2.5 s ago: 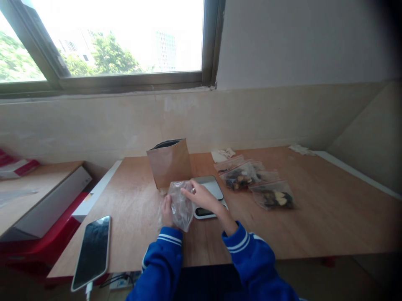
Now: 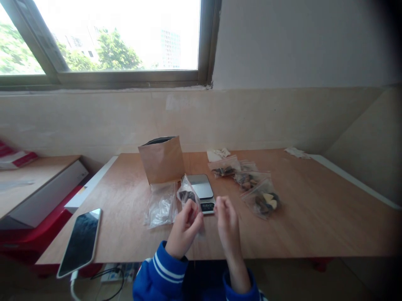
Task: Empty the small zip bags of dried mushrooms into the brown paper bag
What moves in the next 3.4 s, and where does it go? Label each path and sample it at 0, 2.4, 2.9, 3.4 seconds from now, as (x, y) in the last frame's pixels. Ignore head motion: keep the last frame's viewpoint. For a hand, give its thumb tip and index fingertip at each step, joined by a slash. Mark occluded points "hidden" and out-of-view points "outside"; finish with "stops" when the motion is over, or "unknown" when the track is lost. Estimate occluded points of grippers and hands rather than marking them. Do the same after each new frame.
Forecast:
clear zip bag of dried mushrooms: (188, 195) (163, 193) (167, 196) (167, 198)
right hand: (218, 201)/(215, 209) (172, 185)/(165, 183) (164, 194)/(166, 186) (167, 193)/(167, 186)

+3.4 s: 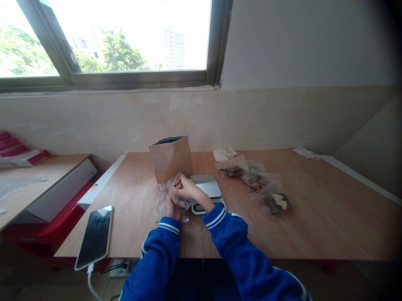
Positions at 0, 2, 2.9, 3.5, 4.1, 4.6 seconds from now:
right hand: (176, 191)/(176, 184) (175, 158)/(168, 164) unknown

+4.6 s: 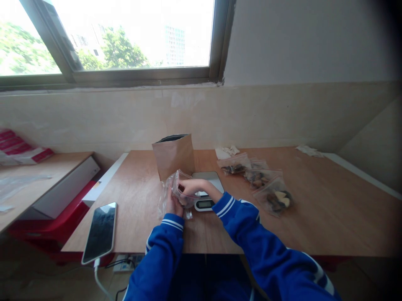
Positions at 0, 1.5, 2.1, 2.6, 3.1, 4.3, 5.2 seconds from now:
handful of dried mushrooms: hidden (181, 192) (181, 192) (182, 162) (170, 135) (165, 149) hidden
right hand: (184, 202)/(176, 194) (183, 203)/(180, 199) (182, 198)/(178, 196) (182, 161)/(176, 158) (177, 134)/(166, 134) (168, 153)/(169, 153) (166, 133)/(171, 141)

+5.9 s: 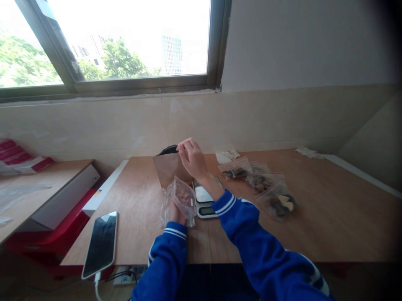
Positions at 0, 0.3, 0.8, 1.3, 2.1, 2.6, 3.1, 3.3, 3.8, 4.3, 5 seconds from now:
clear zip bag of dried mushrooms: (183, 197) (187, 201) (194, 198) (179, 205) stops
clear zip bag of dried mushrooms with a pale slice: (278, 203) (278, 203) (278, 203) (278, 203) (282, 198) (227, 201) (207, 208) (208, 204) (206, 209) stops
left hand: (176, 193)/(176, 186) (179, 193)/(180, 188) (183, 189)/(185, 188) (167, 192)/(166, 190) (183, 207)/(183, 196) (209, 196)/(214, 202) (199, 200)/(201, 208) (206, 201)/(208, 210) (199, 198)/(206, 206) (194, 197)/(203, 211) (204, 202)/(205, 212)
right hand: (178, 148)/(177, 152) (186, 182)/(189, 182) (199, 203)/(202, 197) (243, 199)/(240, 197) (269, 203)/(271, 198) (239, 206)/(232, 201) (215, 215)/(209, 217) (206, 210)/(210, 215) (202, 209)/(206, 215) (202, 205)/(206, 217) (204, 204)/(214, 212)

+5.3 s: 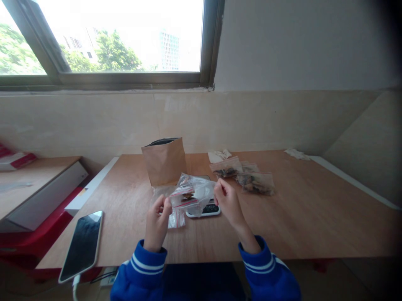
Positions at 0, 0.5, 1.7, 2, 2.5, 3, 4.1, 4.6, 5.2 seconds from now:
clear zip bag of dried mushrooms with a pale slice: (192, 195) (181, 201) (174, 198) (169, 197) (171, 196) (172, 194) (171, 195) (172, 195) (171, 199)
handful of dried mushrooms: hidden hidden hidden (174, 195) (175, 185) (167, 132) hidden hidden hidden
left hand: (172, 198)/(171, 212) (172, 194)/(183, 189) (167, 192)/(174, 187) (165, 192)/(173, 188) (167, 190)/(173, 186) (165, 193)/(171, 189) (165, 195)/(171, 189) (165, 193)/(172, 187) (162, 193)/(172, 187)
right hand: (212, 186)/(217, 196) (198, 187)/(196, 200) (172, 192)/(171, 185) (171, 196)/(168, 193) (175, 188)/(174, 185) (168, 135)/(169, 132) (165, 146)/(162, 142) (165, 201)/(166, 201) (171, 214)/(169, 210)

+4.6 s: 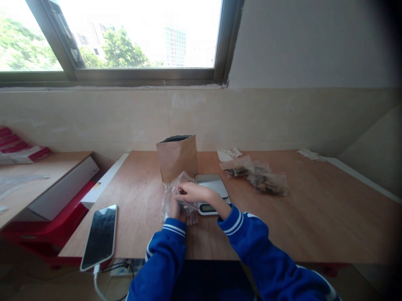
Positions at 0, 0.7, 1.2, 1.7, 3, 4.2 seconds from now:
clear zip bag of dried mushrooms with a pale slice: (186, 191) (185, 196) (183, 192) (181, 191) (187, 202) (180, 201)
handful of dried mushrooms: hidden (181, 199) (190, 173) (185, 126) hidden hidden
left hand: (176, 189)/(183, 184) (173, 190)/(183, 184) (174, 189)/(179, 183) (175, 190)/(174, 183) unknown
right hand: (178, 197)/(179, 197) (183, 210)/(182, 207) (187, 177)/(187, 171) (185, 130)/(183, 123) (188, 175)/(188, 174) (231, 176)/(230, 167)

